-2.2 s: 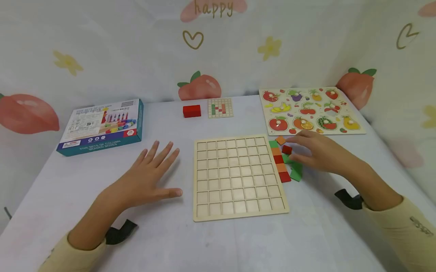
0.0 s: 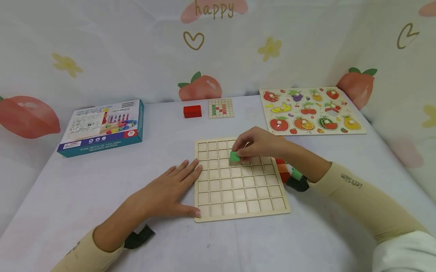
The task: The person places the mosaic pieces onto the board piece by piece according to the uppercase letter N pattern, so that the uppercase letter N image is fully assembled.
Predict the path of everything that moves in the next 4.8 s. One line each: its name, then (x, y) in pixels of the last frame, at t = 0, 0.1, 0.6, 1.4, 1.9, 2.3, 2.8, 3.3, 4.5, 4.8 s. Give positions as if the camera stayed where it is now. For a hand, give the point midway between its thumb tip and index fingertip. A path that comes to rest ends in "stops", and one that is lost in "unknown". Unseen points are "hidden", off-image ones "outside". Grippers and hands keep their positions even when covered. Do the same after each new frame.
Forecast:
green square mosaic tile: (234, 156) (230, 158) (217, 162) (213, 164) stops
green square mosaic tile: (289, 159) (289, 159) (289, 159) (289, 159) (289, 159) (288, 159) (289, 159) (282, 155) (225, 171) (218, 171)
right hand: (234, 154) (229, 156) (216, 161) (228, 156) (279, 156) (288, 161) (288, 160) (281, 155) (224, 168) (218, 169)

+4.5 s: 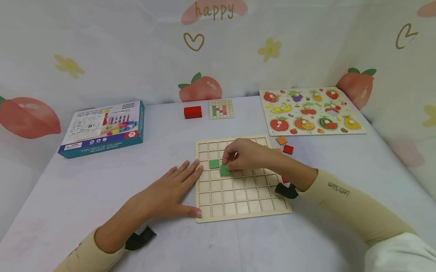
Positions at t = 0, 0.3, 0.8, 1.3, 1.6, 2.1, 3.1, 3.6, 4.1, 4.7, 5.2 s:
green square mosaic tile: (225, 171) (219, 171) (214, 175) stops
green square mosaic tile: (299, 167) (299, 167) (299, 167) (299, 167) (299, 167) (298, 167) (300, 166) (298, 162) (276, 166) (248, 172) (229, 178)
right hand: (225, 168) (218, 169) (214, 174) (221, 169) (245, 167) (291, 171) (295, 168) (295, 161) (275, 165) (247, 172) (228, 176)

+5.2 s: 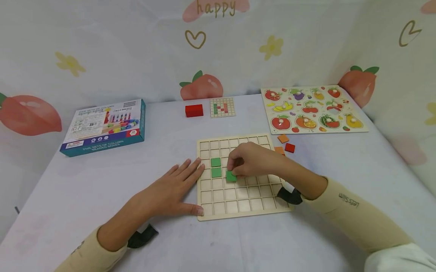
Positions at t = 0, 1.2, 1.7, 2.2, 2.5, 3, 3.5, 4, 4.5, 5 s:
green square mosaic tile: (231, 176) (217, 183) stops
green square mosaic tile: (300, 174) (300, 174) (300, 174) (300, 174) (300, 174) (300, 175) (280, 178) (250, 185) (226, 190) (219, 197)
right hand: (230, 175) (220, 178) (268, 172) (296, 179) (296, 179) (300, 176) (280, 179) (249, 185) (225, 189) (217, 198)

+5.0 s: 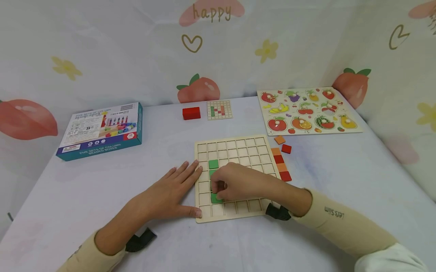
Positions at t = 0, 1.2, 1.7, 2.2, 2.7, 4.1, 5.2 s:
red square mosaic tile: (285, 176) hidden (285, 177) (292, 173) (291, 174) (243, 169) (225, 174)
right hand: (215, 200) (247, 185) (285, 178) (292, 177) (295, 174) (245, 167) (225, 174)

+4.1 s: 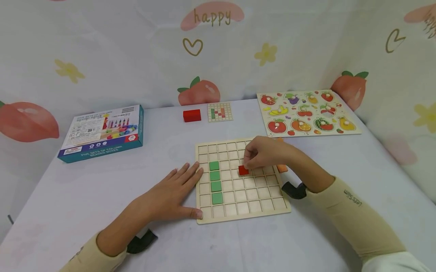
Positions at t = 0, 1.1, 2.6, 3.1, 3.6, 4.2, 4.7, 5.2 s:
red square mosaic tile: (243, 170) (225, 175) stops
red square mosaic tile: hidden hidden (278, 158) (279, 158) (281, 160) (265, 171) (242, 180) (238, 185)
right hand: (245, 168) (225, 175) (280, 160) (281, 159) (284, 159) (267, 170) (243, 177) (238, 183)

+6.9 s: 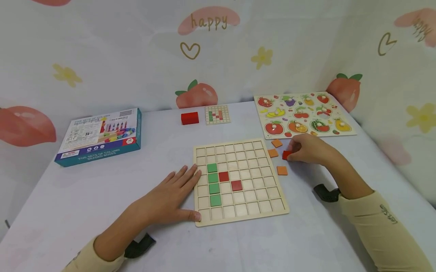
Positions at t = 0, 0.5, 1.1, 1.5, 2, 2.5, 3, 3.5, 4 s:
red square mosaic tile: (287, 155) (285, 157) (270, 169) (256, 185) (250, 196) stops
orange square mosaic tile: (282, 171) (282, 171) (282, 171) (282, 171) (282, 171) (281, 171) (281, 171) (280, 171) (273, 172)
right hand: (287, 157) (286, 157) (272, 168) (258, 185) (250, 197) (267, 170) (279, 173) (280, 172) (273, 171)

